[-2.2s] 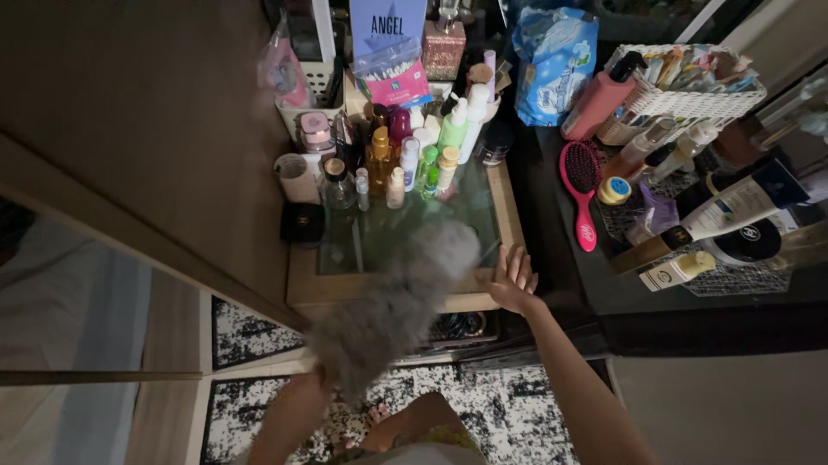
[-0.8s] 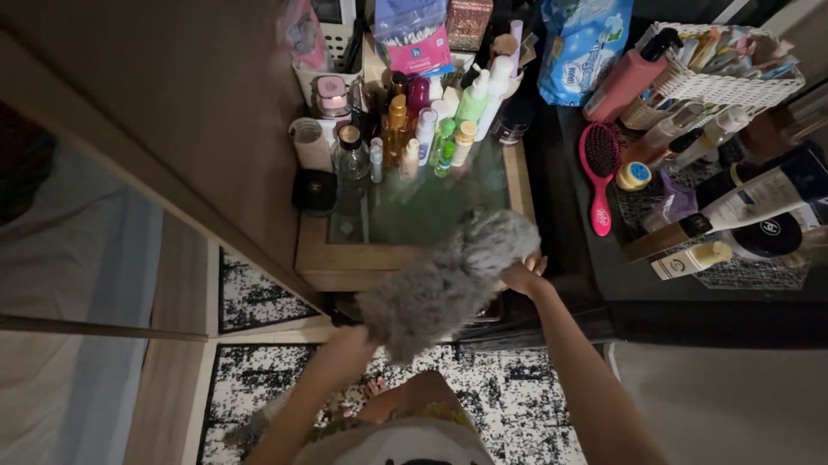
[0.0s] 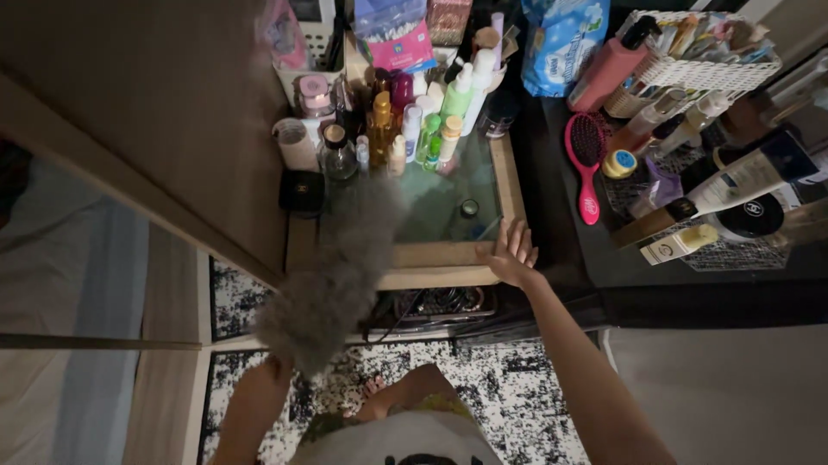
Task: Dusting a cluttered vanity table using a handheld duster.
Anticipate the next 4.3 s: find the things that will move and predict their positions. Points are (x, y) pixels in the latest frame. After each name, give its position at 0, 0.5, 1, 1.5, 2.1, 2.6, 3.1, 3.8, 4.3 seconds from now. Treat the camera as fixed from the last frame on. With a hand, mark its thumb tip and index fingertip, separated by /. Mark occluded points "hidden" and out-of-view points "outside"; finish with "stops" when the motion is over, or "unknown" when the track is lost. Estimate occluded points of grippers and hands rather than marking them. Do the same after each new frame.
gray fluffy duster: (331, 284) (440, 275) (431, 227) (471, 251) (486, 272) (466, 282) (485, 266) (479, 269) (452, 289)
left hand: (296, 357)/(288, 390) (376, 324)/(373, 333) (388, 287)/(380, 297) (479, 338)/(479, 333) (336, 243)/(328, 247) (380, 265)/(310, 229) (382, 257)/(307, 224) (380, 260)/(309, 225) (379, 254)/(306, 230)
right hand: (475, 249)/(506, 218) (485, 258)/(504, 232) (479, 246)/(506, 217) (523, 310)/(507, 308) (504, 361)/(503, 390) (511, 364)/(508, 369) (527, 348)/(527, 354) (515, 356)/(511, 364) (509, 362)/(503, 353)

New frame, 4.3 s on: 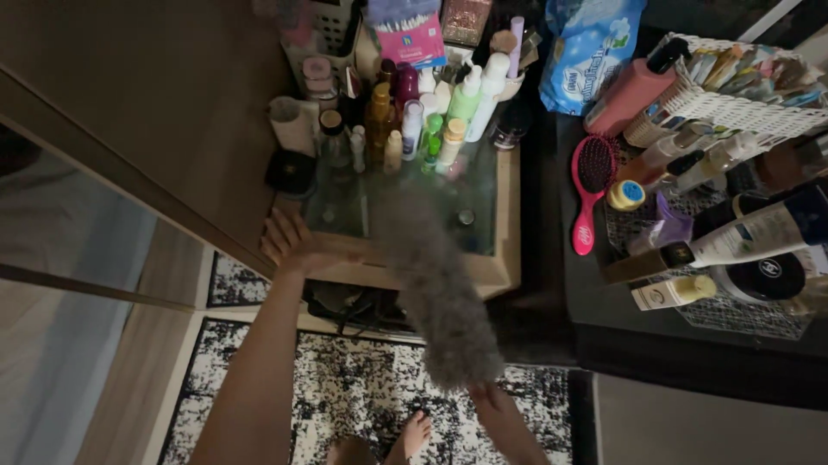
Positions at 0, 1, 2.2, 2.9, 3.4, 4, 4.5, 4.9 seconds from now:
gray fluffy duster: (437, 294) (488, 279) (480, 282) (443, 296) (479, 284) (498, 273) (466, 291) (482, 290)
left hand: (360, 248)/(292, 212) (363, 260)/(299, 209) stops
right hand: (481, 380)/(479, 370) (485, 377)/(479, 395) (501, 374)/(504, 371) (492, 386)/(487, 379) (512, 376)/(515, 377) (489, 371)/(480, 385) (482, 388)/(478, 409) (469, 394)/(479, 363)

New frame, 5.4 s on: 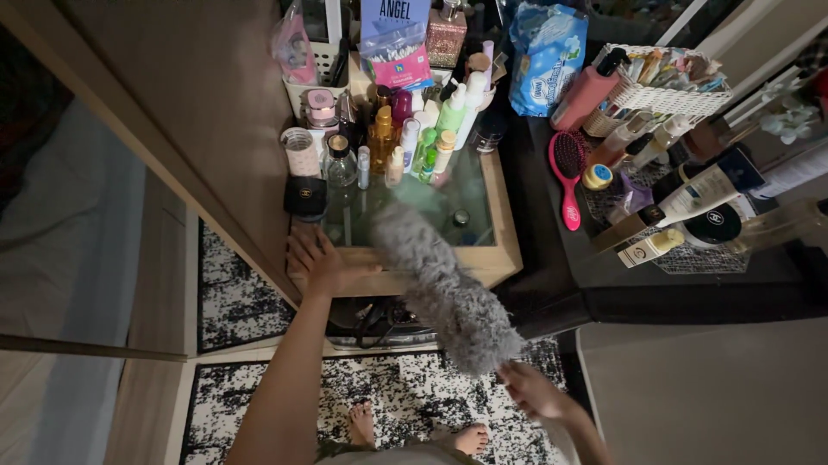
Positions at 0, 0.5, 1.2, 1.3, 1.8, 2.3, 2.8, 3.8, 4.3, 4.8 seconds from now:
gray fluffy duster: (448, 292) (468, 275) (431, 285) (451, 277) (499, 257) (508, 260) (471, 272) (457, 280) (504, 261) (508, 260)
right hand: (504, 362)/(506, 370) (505, 352)/(507, 359) (483, 355)/(484, 369) (500, 357)/(495, 360) (505, 343)/(499, 354) (505, 337)/(504, 356) (493, 366)/(489, 347) (503, 366)/(498, 359) (512, 347)/(508, 358) (503, 337)/(497, 348)

